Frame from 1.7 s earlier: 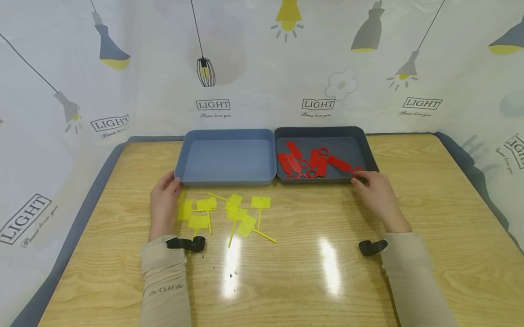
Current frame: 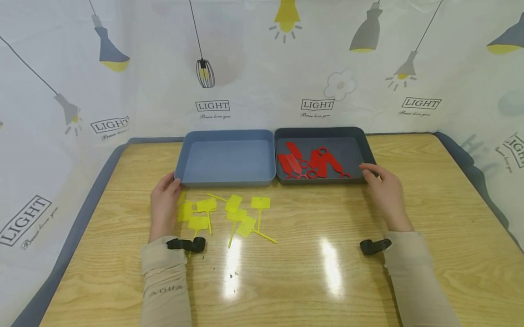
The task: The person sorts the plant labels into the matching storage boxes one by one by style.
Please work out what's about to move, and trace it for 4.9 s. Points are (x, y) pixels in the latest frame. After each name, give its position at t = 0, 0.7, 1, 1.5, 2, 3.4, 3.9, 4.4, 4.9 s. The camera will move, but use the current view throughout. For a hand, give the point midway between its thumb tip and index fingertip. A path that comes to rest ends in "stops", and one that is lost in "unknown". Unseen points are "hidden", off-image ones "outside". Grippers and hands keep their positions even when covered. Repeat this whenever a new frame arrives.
right hand: (358, 167) (372, 163) (373, 165) (369, 167) stops

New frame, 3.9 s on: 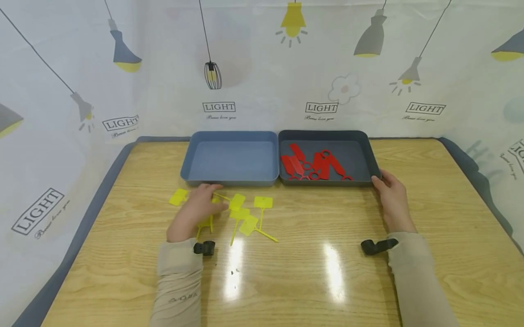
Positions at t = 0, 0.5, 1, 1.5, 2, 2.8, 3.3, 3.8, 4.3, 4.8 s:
yellow T-shaped plant label: (235, 202) (235, 202) (238, 202) (241, 201) (241, 200) (244, 188) (238, 168) (218, 152) (214, 152) (217, 160)
left hand: (228, 193) (224, 197) (225, 200) (225, 203) (226, 204) (228, 193) (224, 179) (218, 168) (220, 167) (224, 171)

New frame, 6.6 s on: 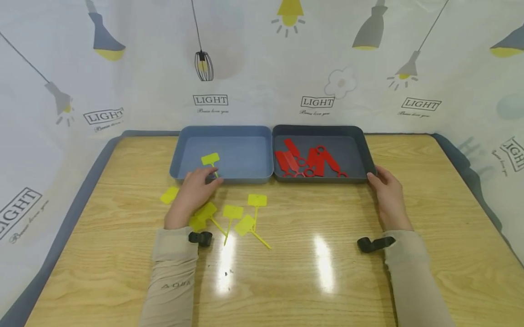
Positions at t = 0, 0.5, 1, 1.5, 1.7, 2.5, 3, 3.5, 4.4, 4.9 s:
left hand: (224, 173) (220, 173) (220, 169) (239, 191) (241, 199) (241, 218) (241, 221) (240, 221) (237, 210) (235, 210)

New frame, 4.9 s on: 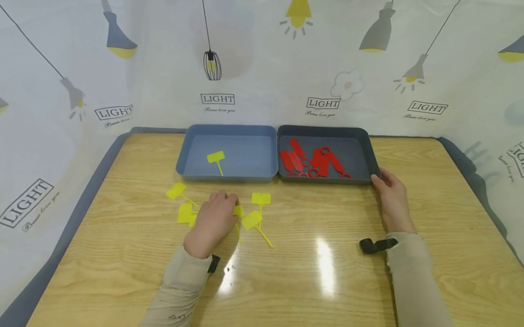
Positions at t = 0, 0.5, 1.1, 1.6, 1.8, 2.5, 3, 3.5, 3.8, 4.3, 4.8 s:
yellow T-shaped plant label: (238, 212) (239, 214) (233, 226) (234, 201) (240, 188) (231, 140) (232, 144) (230, 154) (231, 158) (242, 165) (242, 165)
left hand: (239, 208) (242, 212) (241, 215) (241, 193) (243, 182) (236, 146) (235, 149) (235, 156) (237, 159) (240, 166) (243, 168)

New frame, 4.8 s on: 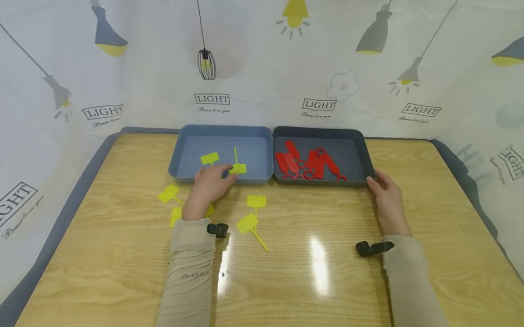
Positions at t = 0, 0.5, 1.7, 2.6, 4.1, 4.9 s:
yellow T-shaped plant label: (257, 203) (257, 203) (260, 204) (261, 210) (255, 216) (253, 221)
left hand: (238, 170) (244, 168) (254, 215) (252, 213) (254, 212) (249, 216)

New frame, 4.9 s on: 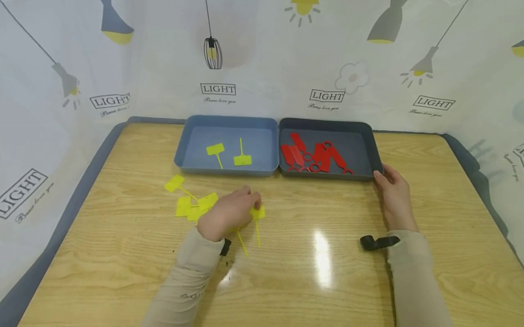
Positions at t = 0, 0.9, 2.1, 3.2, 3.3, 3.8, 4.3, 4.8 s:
yellow T-shaped plant label: (258, 213) (264, 211) (259, 218) (251, 166) (248, 163) (237, 155) (236, 153) (242, 152)
left hand: (254, 209) (262, 206) (261, 208) (252, 170) (250, 167) (246, 168) (245, 164) (250, 161)

